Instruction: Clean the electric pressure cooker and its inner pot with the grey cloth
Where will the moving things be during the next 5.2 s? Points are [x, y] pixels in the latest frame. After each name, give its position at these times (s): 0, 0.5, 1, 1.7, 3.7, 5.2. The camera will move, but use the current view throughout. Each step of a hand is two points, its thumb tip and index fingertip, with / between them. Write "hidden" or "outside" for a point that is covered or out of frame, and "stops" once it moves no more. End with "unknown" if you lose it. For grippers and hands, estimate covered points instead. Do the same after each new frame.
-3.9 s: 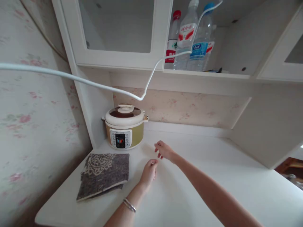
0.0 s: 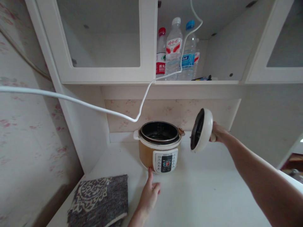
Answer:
round white and brown cooker lid: hidden hidden [202, 146] [206, 150] stops
gold inner pot with black lining: [160, 133] [160, 133] [160, 133] [160, 133] hidden [119, 170]
grey patterned cloth: [99, 202] [99, 202] [99, 202] [99, 202] [99, 202] outside
left hand: [159, 182]/[149, 170] [161, 181]/[150, 169] [161, 180]/[154, 164] [159, 175]/[155, 164] unknown

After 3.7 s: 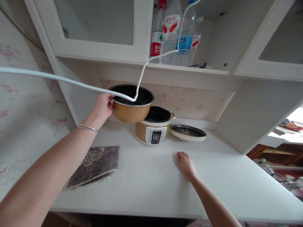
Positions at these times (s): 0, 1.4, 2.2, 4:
gold inner pot with black lining: hidden [112, 140] [117, 143] [118, 144]
grey patterned cloth: [96, 165] [141, 197] [152, 153] hidden
right hand: [179, 155]/[177, 156] [151, 224]/[135, 200] [160, 151]/[147, 149] unknown

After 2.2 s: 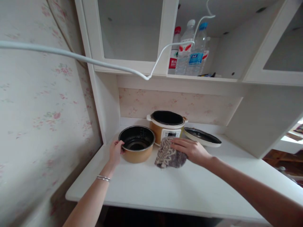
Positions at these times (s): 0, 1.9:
left hand: [124, 143]/[122, 144] [123, 139]/[124, 136]

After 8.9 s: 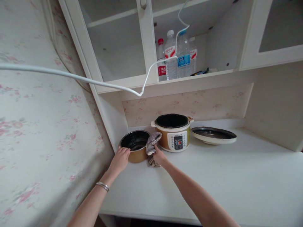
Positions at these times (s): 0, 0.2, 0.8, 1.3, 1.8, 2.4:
left hand: [129, 152]/[132, 151] [135, 152]/[138, 151] [128, 148]/[128, 150] [132, 149]/[133, 145] [139, 149]/[140, 144] [140, 149]/[140, 149]

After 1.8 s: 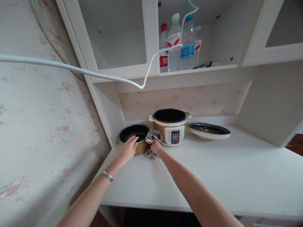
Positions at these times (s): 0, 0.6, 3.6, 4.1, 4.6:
gold inner pot with black lining: [134, 138] [135, 138] [134, 138] [136, 137] [141, 136]
left hand: [136, 142]/[138, 137] [137, 142]/[137, 142] [132, 145]/[134, 139] [134, 144]/[134, 143] [150, 151]/[148, 143]

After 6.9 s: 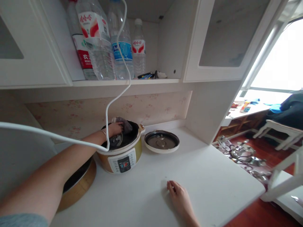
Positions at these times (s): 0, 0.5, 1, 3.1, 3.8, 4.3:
grey patterned cloth: [121, 128] [122, 138] [129, 128] [130, 130] [170, 177] [184, 196]
left hand: [121, 132]/[121, 131] [125, 145]/[128, 142] [138, 126]/[138, 125] [135, 131]/[137, 128] [172, 182]/[182, 172] outside/[172, 204]
right hand: [169, 182]/[167, 190] [169, 184]/[167, 192] [169, 183]/[168, 193] [170, 184]/[168, 191] [191, 175]/[180, 170] [195, 171]/[198, 164]

